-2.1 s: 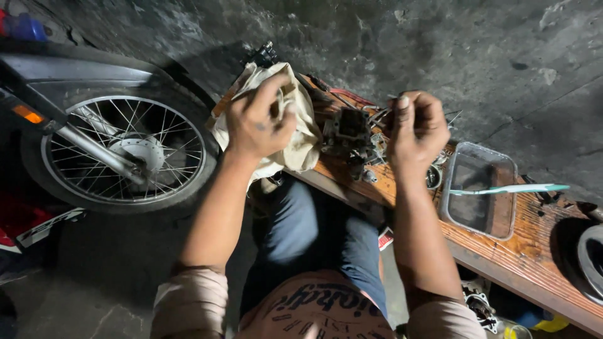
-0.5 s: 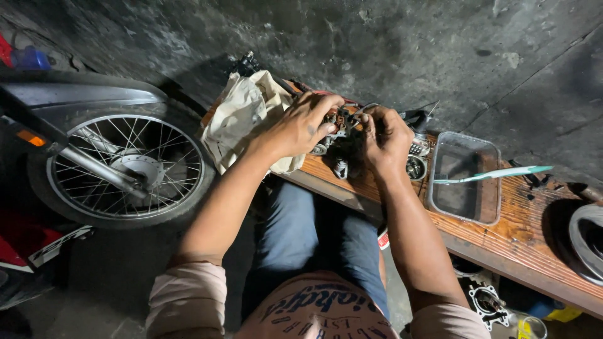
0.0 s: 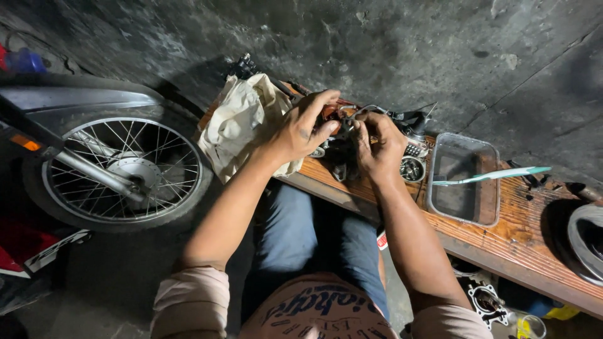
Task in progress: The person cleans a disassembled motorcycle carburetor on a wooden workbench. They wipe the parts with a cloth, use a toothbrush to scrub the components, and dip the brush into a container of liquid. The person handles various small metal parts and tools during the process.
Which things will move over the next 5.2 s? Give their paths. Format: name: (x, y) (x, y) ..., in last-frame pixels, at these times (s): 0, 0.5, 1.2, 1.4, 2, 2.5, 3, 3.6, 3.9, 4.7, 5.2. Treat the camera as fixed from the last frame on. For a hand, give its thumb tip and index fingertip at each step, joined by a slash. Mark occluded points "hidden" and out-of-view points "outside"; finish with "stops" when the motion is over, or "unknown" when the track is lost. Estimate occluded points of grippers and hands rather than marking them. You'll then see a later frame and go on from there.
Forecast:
orange-brown carburetor float: (332, 112) (331, 111) (331, 112) (331, 111) (331, 112) (335, 122) (333, 122) (330, 126) (332, 125) hidden hidden
left hand: (338, 124)/(341, 94) (339, 118)/(338, 93) (338, 117)/(340, 95) (338, 117)/(339, 96) (337, 121)/(340, 100) (345, 139)/(342, 105) (337, 133)/(340, 107) (331, 134)/(343, 113) stops
right hand: (358, 120)/(358, 120) (355, 121)/(356, 120) (353, 119)/(355, 118) (355, 120)/(355, 118) (346, 124)/(345, 122) (349, 125)/(353, 122) (341, 128)/(353, 109) (365, 116)/(367, 102) (366, 114)/(369, 99) (388, 106)/(392, 97) (402, 107)/(403, 96)

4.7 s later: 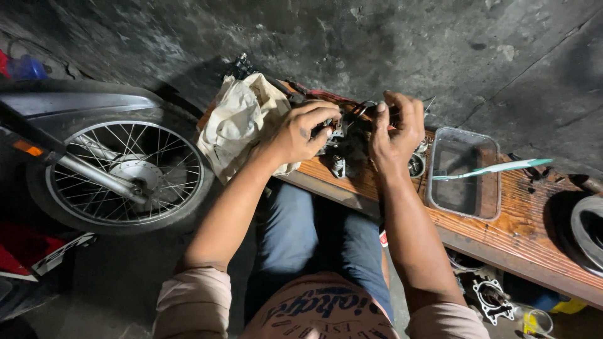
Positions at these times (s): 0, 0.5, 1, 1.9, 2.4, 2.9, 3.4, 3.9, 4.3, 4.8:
right hand: (384, 102)/(388, 92) (398, 102)/(399, 92) (397, 102)/(398, 93) (423, 104)/(425, 101) (421, 151)/(420, 149) (419, 166)/(420, 160) (422, 162)/(418, 155) (414, 167)/(420, 161) (411, 167)/(415, 158) (423, 148)/(425, 144)

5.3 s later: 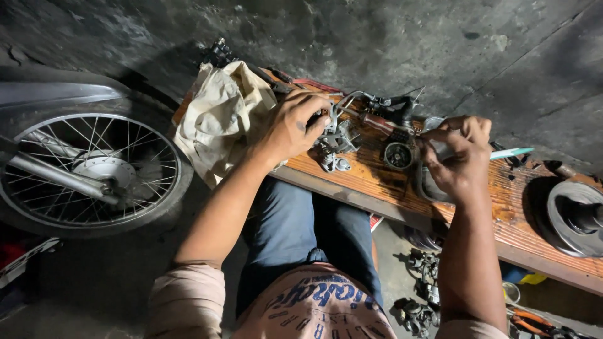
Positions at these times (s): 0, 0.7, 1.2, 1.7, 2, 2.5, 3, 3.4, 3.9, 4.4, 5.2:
left hand: (325, 119)/(332, 110) (326, 120)/(330, 111) (381, 151)/(388, 150) (403, 177)/(404, 137) (393, 177)/(395, 138) (385, 178)/(396, 135) (380, 175)/(400, 135) (376, 173)/(398, 139) (379, 170)/(397, 156) (385, 177)/(388, 157) (375, 154)/(387, 155)
right hand: (422, 142)/(424, 138) (400, 155)/(403, 147) (419, 139)/(418, 128) (429, 138)/(418, 126) (436, 136)/(430, 125) (437, 145)/(426, 130) (434, 144)/(424, 131) stops

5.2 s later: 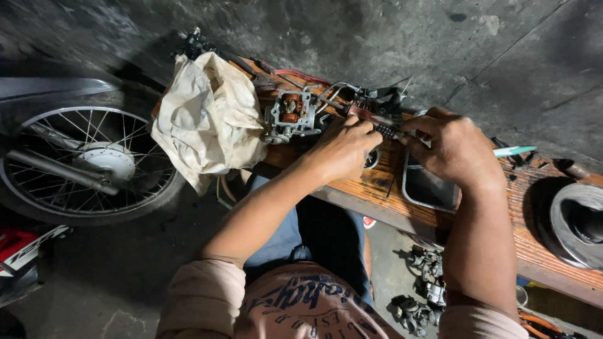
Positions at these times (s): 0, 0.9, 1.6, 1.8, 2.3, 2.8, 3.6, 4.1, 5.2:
grey metal carburetor body: (295, 119) (295, 119) (295, 119) (295, 119) (295, 119) (295, 119) (295, 119) (305, 129) (303, 131)
left hand: (354, 151)/(367, 152) (358, 145)/(365, 153) (357, 148)/(374, 151) (355, 154)/(367, 159) (308, 111)/(314, 106) (303, 117)/(306, 110) stops
right hand: (411, 142)/(403, 125) (409, 142)/(401, 127) (408, 144)/(402, 126) (416, 143)/(402, 128) (418, 139)/(402, 124) (415, 139)/(400, 122) (413, 139)/(401, 122) (403, 137)/(398, 123) (381, 144)/(397, 118)

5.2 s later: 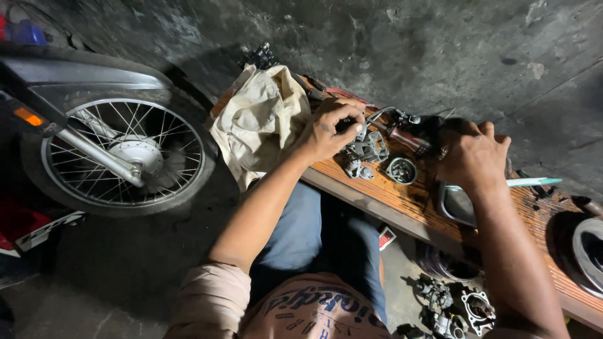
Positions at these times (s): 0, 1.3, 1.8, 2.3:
screwdriver with stars-and-stripes handle: (407, 139) (457, 102) (401, 76) (387, 78)
grey metal carburetor body: (356, 141) (356, 135) (355, 131) (351, 129)
left hand: (360, 127)/(360, 124) (355, 126)/(360, 120) (351, 131)/(338, 137) (348, 134)/(324, 140)
right hand: (422, 162)/(437, 141) (485, 91)/(501, 66) (429, 70)/(442, 27) (405, 77)/(420, 33)

